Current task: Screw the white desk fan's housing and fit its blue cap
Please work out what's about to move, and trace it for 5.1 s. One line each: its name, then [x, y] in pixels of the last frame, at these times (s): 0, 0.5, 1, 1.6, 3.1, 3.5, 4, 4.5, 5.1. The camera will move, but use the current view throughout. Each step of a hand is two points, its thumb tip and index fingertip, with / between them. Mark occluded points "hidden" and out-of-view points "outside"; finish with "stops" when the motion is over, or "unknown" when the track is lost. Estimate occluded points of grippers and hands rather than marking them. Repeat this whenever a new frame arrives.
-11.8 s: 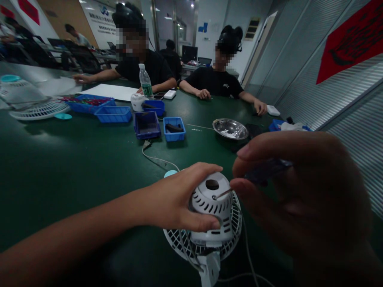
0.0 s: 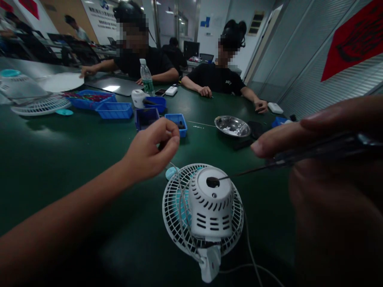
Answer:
clear-handled screwdriver: [293, 159] [266, 164] [242, 167] [226, 168] hidden hidden hidden hidden hidden
round light blue cap: [171, 173] [176, 171] [172, 172] [169, 168] [217, 188] [215, 184] stops
left hand: [177, 138]/[177, 140] [175, 173]/[172, 175] [170, 173]/[169, 172] [164, 167]/[163, 168] [212, 186]/[222, 187] [214, 181]/[222, 183] [204, 180]/[221, 178] [208, 181]/[216, 178] [212, 182]/[223, 186]

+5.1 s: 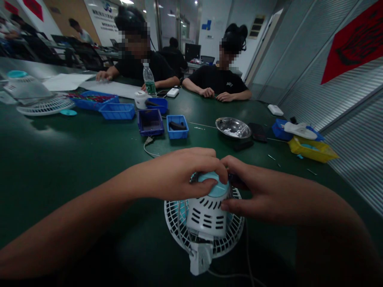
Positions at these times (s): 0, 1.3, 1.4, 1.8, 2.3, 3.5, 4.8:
white desk fan: [205, 211] [207, 211] [209, 214] [209, 221] [203, 217] [203, 209] hidden
clear-handled screwdriver: hidden [242, 176] [258, 172] [273, 178] [264, 183] [237, 181] [226, 189]
round light blue cap: [213, 184] [216, 181] [217, 184] [212, 194] [206, 194] [205, 179] hidden
left hand: [212, 181]/[222, 185] [231, 185]/[231, 166] [238, 216]/[230, 160] [204, 218]/[229, 184] [204, 220]/[196, 159] [185, 226]/[193, 211] unknown
right hand: [218, 205]/[215, 183] [229, 201]/[222, 175] [237, 191]/[229, 167] [248, 195]/[237, 180] [242, 203]/[230, 184] [226, 204]/[217, 188] [214, 205]/[211, 197]

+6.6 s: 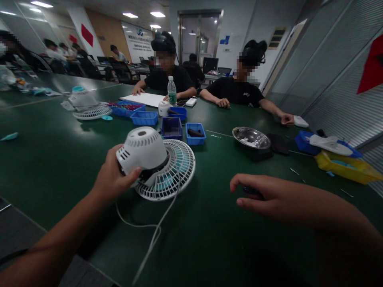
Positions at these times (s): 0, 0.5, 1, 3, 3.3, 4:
white desk fan: [156, 163] [196, 196] [207, 202] hidden [209, 187] [213, 202]
clear-handled screwdriver: [250, 191] [250, 191] [240, 191] hidden hidden hidden
round light blue cap: [107, 118] [107, 118] [107, 118] hidden [136, 129] hidden
left hand: [140, 164]/[125, 148] [176, 204]/[172, 173] [194, 212]/[184, 178] unknown
right hand: [234, 201]/[232, 197] [235, 204]/[233, 202] [223, 203]/[222, 198] unknown

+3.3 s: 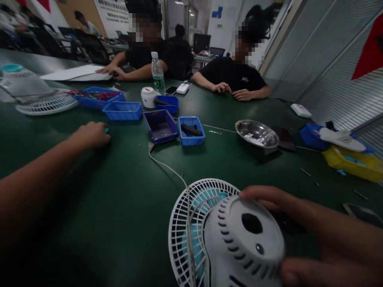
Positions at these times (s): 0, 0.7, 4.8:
white desk fan: [226, 239] outside outside
round light blue cap: [107, 131] hidden [186, 219]
left hand: [117, 137]/[111, 131] [191, 183]/[190, 174] outside
right hand: [276, 269]/[241, 198] outside/[241, 203] unknown

